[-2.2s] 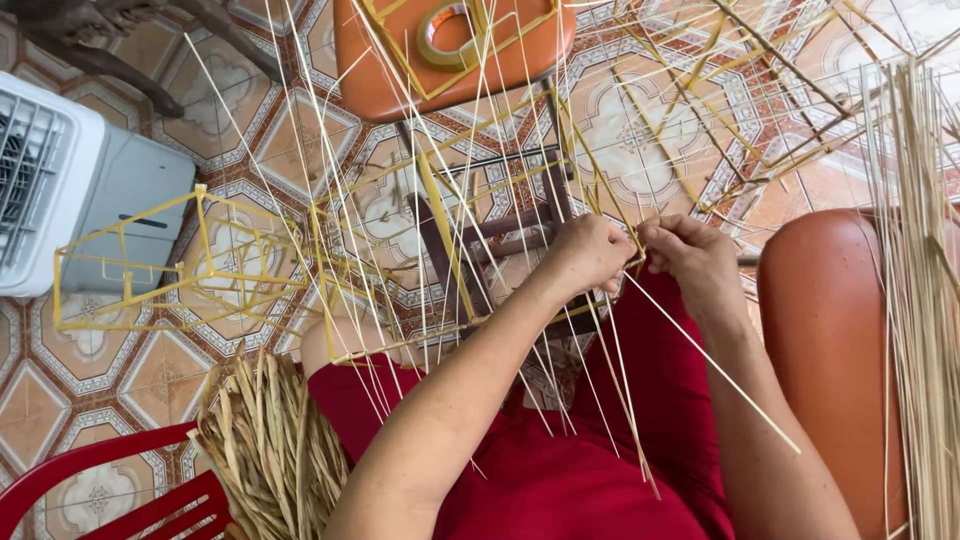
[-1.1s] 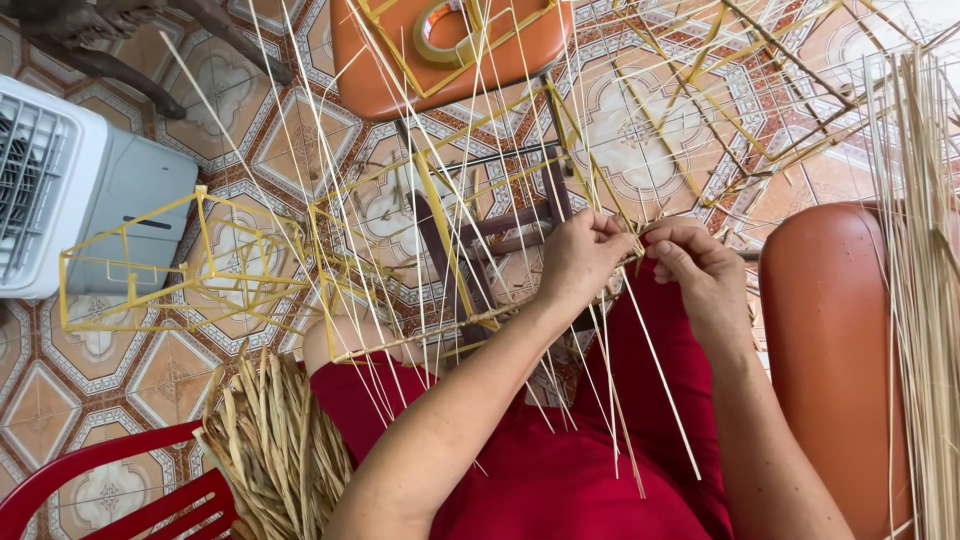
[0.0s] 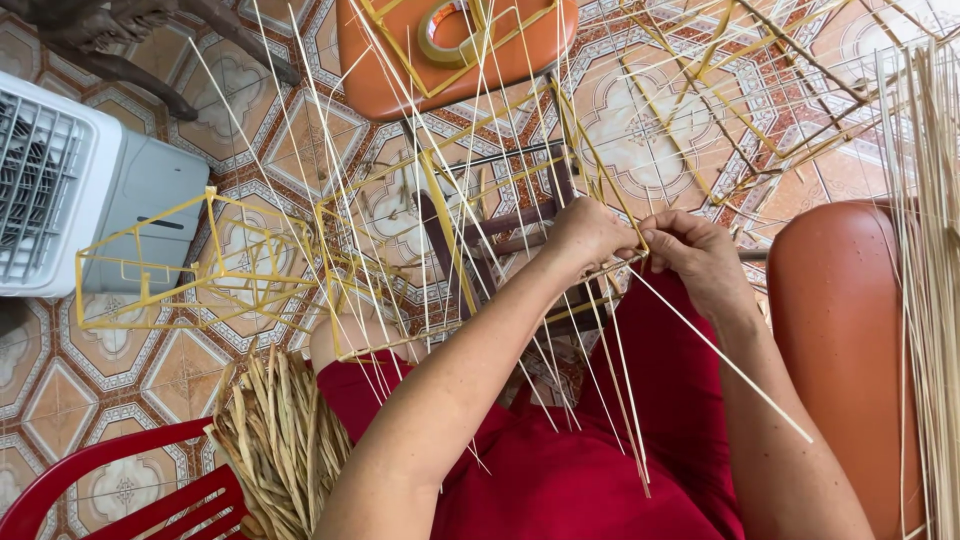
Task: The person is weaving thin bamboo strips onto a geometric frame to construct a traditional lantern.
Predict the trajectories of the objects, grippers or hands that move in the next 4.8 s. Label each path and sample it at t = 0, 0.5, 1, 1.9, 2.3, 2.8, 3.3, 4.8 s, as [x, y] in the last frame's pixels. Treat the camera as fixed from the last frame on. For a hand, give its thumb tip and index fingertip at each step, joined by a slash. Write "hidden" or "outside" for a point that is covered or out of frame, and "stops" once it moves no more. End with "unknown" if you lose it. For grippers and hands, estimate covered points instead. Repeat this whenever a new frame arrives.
left hand: [636, 245]/[625, 253] [637, 249]/[628, 255] [634, 248]/[628, 253] [637, 238]/[621, 221] [638, 247]/[625, 221] [637, 248]/[635, 220] [638, 243]/[623, 222] [643, 243]/[627, 218]
right hand: [647, 235]/[640, 231] [651, 241]/[646, 238] [653, 244]/[647, 237] [659, 244]/[654, 241] [657, 242]/[651, 237] [649, 242]/[649, 236] [659, 247]/[649, 239] [662, 240]/[673, 228]

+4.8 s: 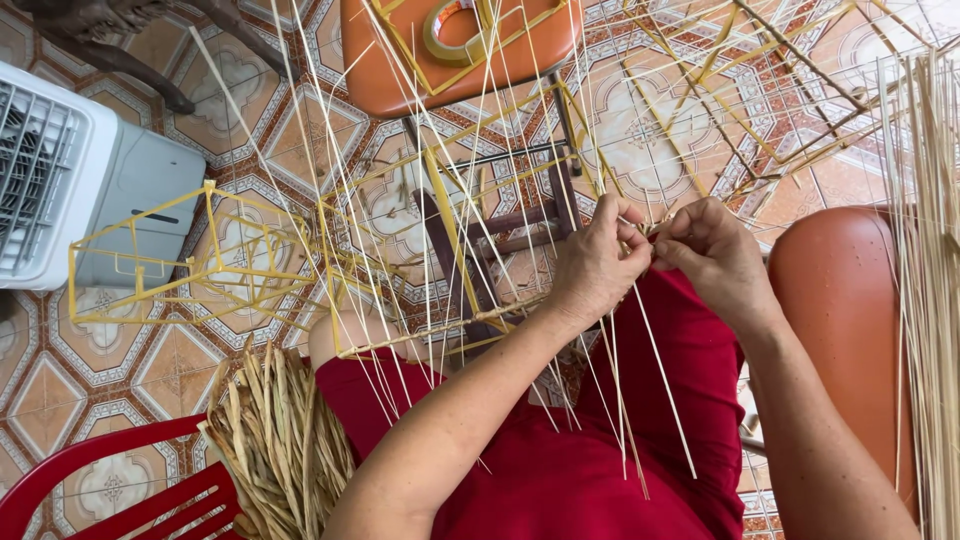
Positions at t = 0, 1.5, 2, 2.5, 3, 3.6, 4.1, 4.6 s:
yellow wire frame with bamboo strips attached: [470, 225] [468, 227] [472, 226] [473, 228] [474, 229] [513, 209] [576, 141] outside
left hand: [646, 243]/[630, 219] [646, 262]/[629, 245] [645, 271]/[632, 258] [652, 263]/[638, 252] [655, 265]/[649, 260] [494, 253]/[476, 227] [364, 240]/[369, 209] [355, 158]/[312, 91]
right hand: [664, 241]/[675, 229] [658, 261]/[653, 244] [652, 277]/[654, 254] [661, 265]/[665, 253] [666, 273]/[670, 271] [708, 233]/[692, 247] [873, 240]/[879, 226] outside

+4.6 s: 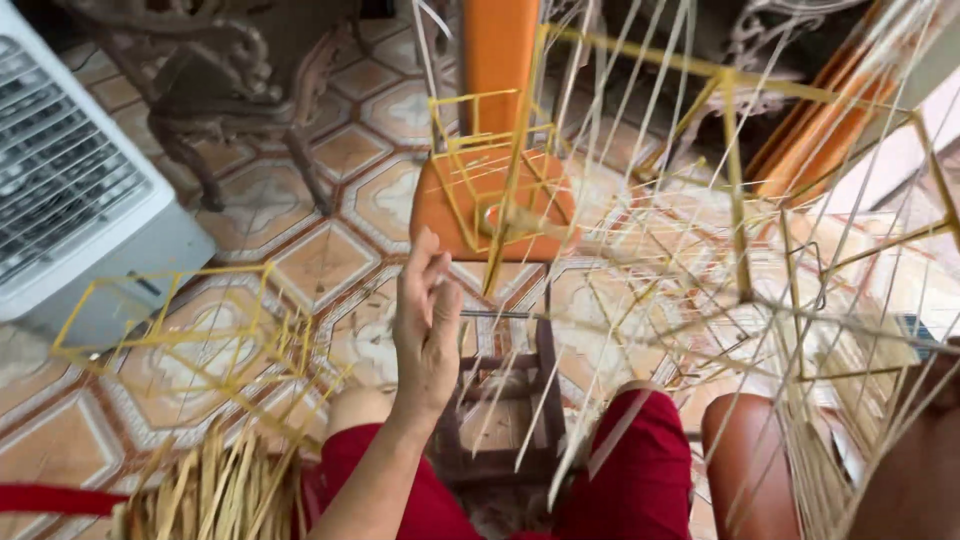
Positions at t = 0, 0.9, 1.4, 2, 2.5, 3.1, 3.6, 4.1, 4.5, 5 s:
yellow wire frame with bamboo strips attached: [720, 210] [743, 211] [660, 244] stops
yellow wire box frame: [180, 337] [180, 337] [180, 337] [170, 346] [196, 324] [468, 84] [454, 134] [468, 193] stops
yellow wire box frame: [270, 368] [270, 368] [270, 368] [270, 368] [270, 368] [270, 368] [270, 368] [289, 411] [267, 391] [203, 302]
left hand: [449, 290]/[425, 242] [459, 403]/[462, 393] [428, 395]/[432, 386] [230, 361]/[211, 382] [273, 324]/[255, 310] [467, 173]/[461, 167] [473, 177]/[440, 122] [286, 437]/[273, 441] [287, 410]/[293, 407] [253, 393]/[276, 385]
right hand: outside/[946, 375] [780, 256]/[769, 254] unknown

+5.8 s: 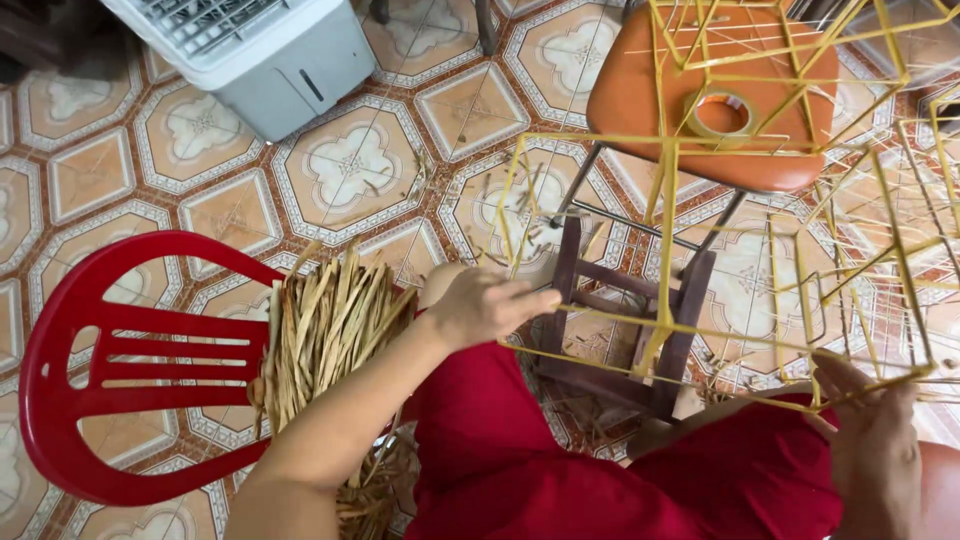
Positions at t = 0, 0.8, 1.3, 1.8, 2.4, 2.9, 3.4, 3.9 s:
yellow wire box frame: [698, 270] [675, 296] [670, 300] [666, 304] [673, 296] stops
flat dried fiber strip: hidden hidden [349, 392] [378, 332] [586, 341] [584, 370] [648, 407] [637, 425]
left hand: [550, 315]/[554, 299] [556, 366]/[565, 360] [386, 344]/[369, 338] [387, 285]/[397, 284] [730, 366]/[734, 340] [741, 326]/[730, 314] [728, 323]/[718, 304] [724, 315]/[715, 311]
right hand: [936, 395]/[836, 354] [795, 410]/[821, 385] unknown

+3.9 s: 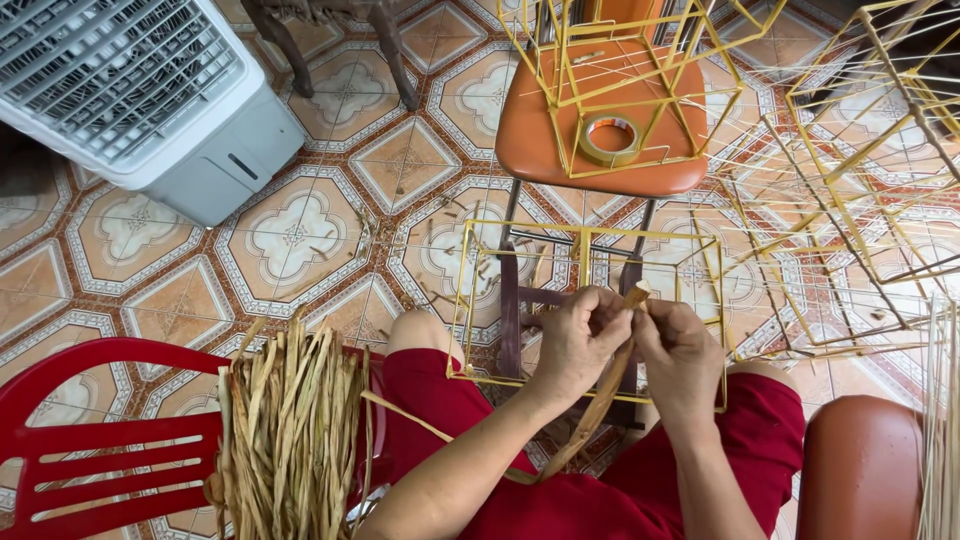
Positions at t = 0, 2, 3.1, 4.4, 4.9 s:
flat dried fiber strip: [578, 438] hidden [664, 351] [523, 389] [536, 405]
narrow pale fiber strip: hidden [276, 474] [294, 452] stops
left hand: [630, 315]/[622, 313] [346, 338]/[342, 335] [445, 317]/[467, 325] [451, 353]/[457, 339] [467, 357]/[468, 349]

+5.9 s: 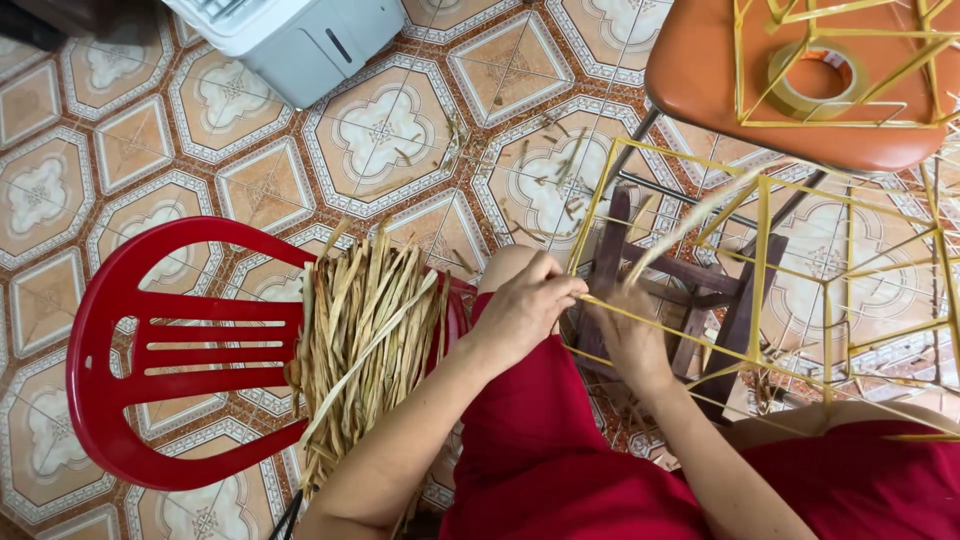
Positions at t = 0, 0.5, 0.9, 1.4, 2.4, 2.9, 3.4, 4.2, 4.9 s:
yellow wire box frame: [758, 278] [765, 279] [748, 286] [747, 284] [759, 304] [779, 297] stops
flat dried fiber strip: [682, 228] [719, 263] [684, 159] [581, 214] [597, 262] [609, 249] stops
thin bamboo stick: hidden hidden hidden hidden hidden [816, 410] [753, 415] [718, 405] [716, 402]
left hand: [572, 306]/[579, 291] [595, 319]/[592, 295] [587, 273]/[575, 286] [597, 199]/[600, 212] [591, 302]/[582, 298] [698, 366]/[706, 311] [722, 430]/[736, 414] [685, 397]/[690, 386] [679, 395]/[684, 383]
right hand: [594, 313]/[592, 304] [729, 202]/[695, 249] outside/[930, 250] outside unknown

